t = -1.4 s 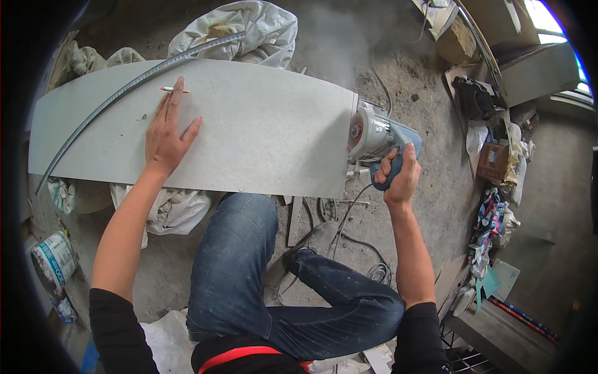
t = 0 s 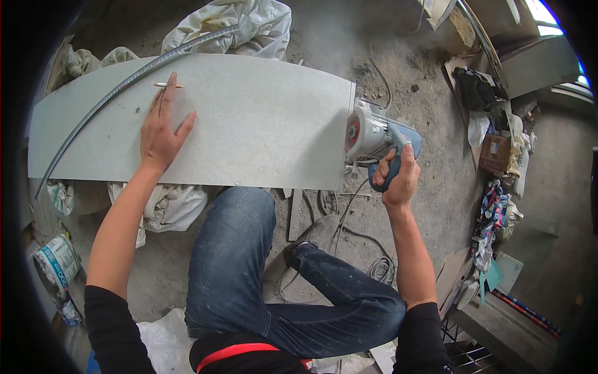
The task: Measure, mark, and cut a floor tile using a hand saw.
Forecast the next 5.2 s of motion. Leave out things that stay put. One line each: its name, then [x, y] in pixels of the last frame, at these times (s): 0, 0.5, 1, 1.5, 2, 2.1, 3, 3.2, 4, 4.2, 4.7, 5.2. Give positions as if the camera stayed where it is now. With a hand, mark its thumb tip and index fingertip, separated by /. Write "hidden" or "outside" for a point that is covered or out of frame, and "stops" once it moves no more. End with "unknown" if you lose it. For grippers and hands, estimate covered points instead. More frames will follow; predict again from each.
blue and grey handheld circular saw: [379, 139] [378, 143] [378, 146] [377, 152] [376, 155] [377, 156] [375, 160] [375, 163] [375, 170] [375, 173] [375, 178] [376, 183]
right hand: [411, 145]/[390, 159] [411, 151]/[389, 163] [411, 156]/[389, 167] [411, 161]/[388, 173] [409, 165]/[387, 178] [410, 165]/[387, 178] [408, 171]/[386, 182] [408, 173]/[385, 184] [408, 182]/[386, 191] [410, 186]/[387, 195] [410, 191]/[386, 201] [409, 198]/[386, 207]

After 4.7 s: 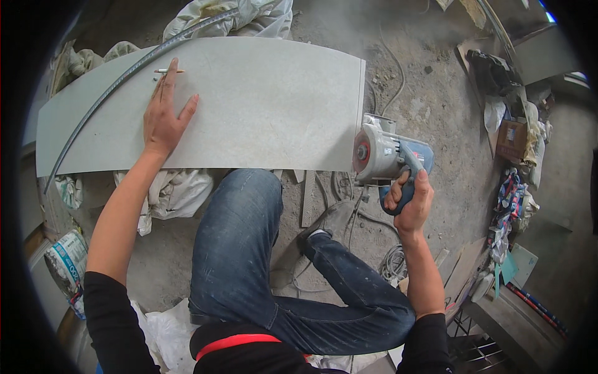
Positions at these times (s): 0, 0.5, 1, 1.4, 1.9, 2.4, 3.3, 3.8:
blue and grey handheld circular saw: [390, 157] [390, 163] [390, 169] [389, 172] [390, 165] [392, 157] [395, 172] [425, 169]
right hand: [427, 171]/[402, 182] [426, 178]/[402, 189] [427, 183]/[402, 193] [425, 187]/[400, 198] [426, 177]/[403, 187] [424, 165]/[401, 177] [437, 182]/[410, 189] [452, 171]/[438, 169]

